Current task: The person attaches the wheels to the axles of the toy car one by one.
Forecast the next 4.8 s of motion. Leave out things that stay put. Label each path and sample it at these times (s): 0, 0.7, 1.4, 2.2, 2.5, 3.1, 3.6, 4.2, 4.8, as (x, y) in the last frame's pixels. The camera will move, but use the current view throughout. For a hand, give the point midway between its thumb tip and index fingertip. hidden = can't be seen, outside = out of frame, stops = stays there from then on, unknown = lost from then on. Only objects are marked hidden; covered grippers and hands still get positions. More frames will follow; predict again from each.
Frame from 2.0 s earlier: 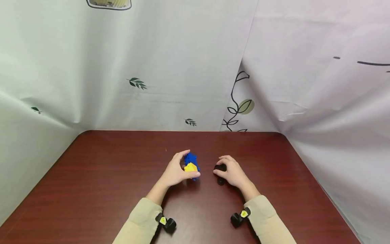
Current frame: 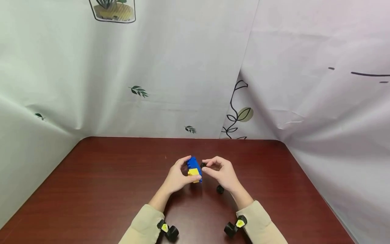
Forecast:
black toy wheel: (204, 165) (204, 165) (203, 168) (205, 170) (204, 171) (203, 170) (203, 171) (203, 171) (205, 174)
right hand: (202, 170) (201, 166) (199, 167) (197, 163) (197, 162) (198, 159) (200, 159) (207, 160) (218, 163)

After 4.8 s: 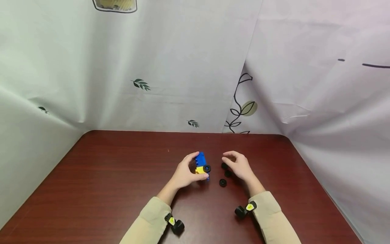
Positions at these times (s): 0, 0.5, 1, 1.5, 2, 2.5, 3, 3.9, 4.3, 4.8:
blue and yellow toy car: (202, 165) (201, 167) (201, 166) (201, 167) (202, 168) (203, 168) (205, 170) (206, 171) (207, 173) (209, 173)
black toy wheel: (207, 169) (207, 171) (206, 170) (207, 172) (208, 173) (209, 173) (210, 175) (211, 176) (212, 178) (215, 179)
black toy wheel: (224, 165) (224, 165) (225, 166) (224, 165) (222, 162) (220, 160) (219, 158) (214, 157) stops
left hand: (201, 164) (200, 166) (200, 166) (201, 167) (201, 167) (202, 167) (204, 169) (205, 170) (206, 170) (208, 172)
right hand: (221, 158) (221, 164) (221, 167) (221, 168) (218, 163) (216, 161) (215, 158) (211, 160) stops

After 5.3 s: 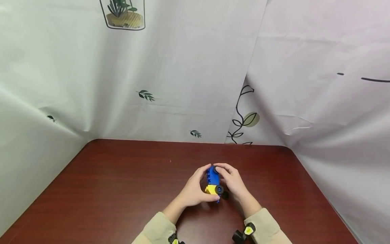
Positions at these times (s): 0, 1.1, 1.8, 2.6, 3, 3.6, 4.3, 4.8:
blue and yellow toy car: (213, 183) (214, 182) (214, 181) (212, 179) (211, 179) (211, 178) (209, 172) (206, 172)
black toy wheel: (219, 190) (220, 189) (220, 189) (218, 186) (218, 188) (216, 188) (210, 185) hidden
left hand: (213, 181) (213, 181) (214, 181) (211, 178) (211, 179) (210, 179) (203, 169) (201, 169)
right hand: (213, 168) (212, 167) (212, 166) (216, 162) (212, 169) (213, 167) (211, 168) (207, 173)

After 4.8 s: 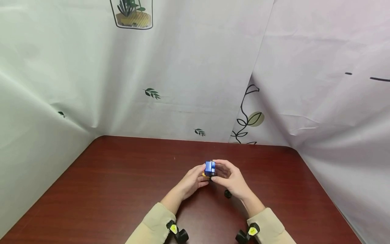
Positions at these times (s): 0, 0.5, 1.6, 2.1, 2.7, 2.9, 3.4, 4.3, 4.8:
blue and yellow toy car: (210, 169) (208, 170) (207, 174) (207, 176) (207, 178) (208, 178) (208, 179) stops
black toy wheel: hidden hidden (234, 184) (234, 184) (234, 182) (234, 182) (233, 180) (230, 169) (230, 166)
left hand: (205, 167) (203, 167) (205, 172) (203, 174) (204, 177) (205, 178) (205, 178) (207, 177) (208, 177)
right hand: (210, 171) (207, 173) (227, 172) (231, 178) (230, 183) (230, 185) (230, 182) (225, 170) (226, 167)

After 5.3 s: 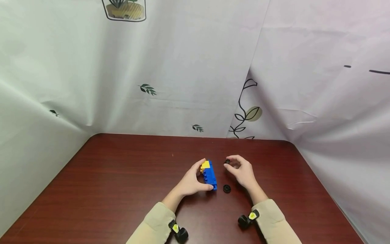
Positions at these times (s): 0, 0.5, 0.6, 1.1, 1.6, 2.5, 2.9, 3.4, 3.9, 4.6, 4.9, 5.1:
blue and yellow toy car: (209, 174) (210, 175) (210, 175) (212, 176) (214, 177) (216, 177) stops
black toy wheel: (227, 162) (224, 162) (223, 162) (219, 162) (217, 164) (220, 164) stops
left hand: (206, 173) (207, 174) (208, 175) (210, 175) (212, 176) (215, 177) stops
right hand: (223, 163) (221, 164) (221, 164) (218, 166) (214, 165) (215, 161) (215, 162) (216, 163) (218, 161) stops

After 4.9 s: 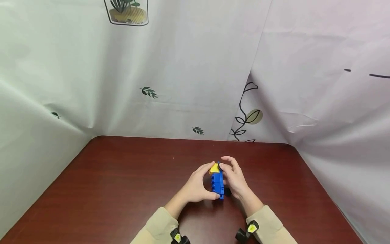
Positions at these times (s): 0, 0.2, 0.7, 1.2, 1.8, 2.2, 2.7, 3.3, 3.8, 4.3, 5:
black toy wheel: (221, 167) (220, 167) (220, 167) (215, 164) stops
black toy wheel: (228, 192) (228, 192) (228, 192) (228, 192) (228, 192) (228, 192) (227, 190) (227, 184) (226, 174) (227, 169) (226, 167)
left hand: (215, 179) (215, 179) (215, 179) (210, 175) stops
right hand: (219, 162) (219, 163) (218, 162) (218, 163) (220, 179) (221, 190) (224, 194) (223, 187) (221, 176) (223, 170) (222, 170)

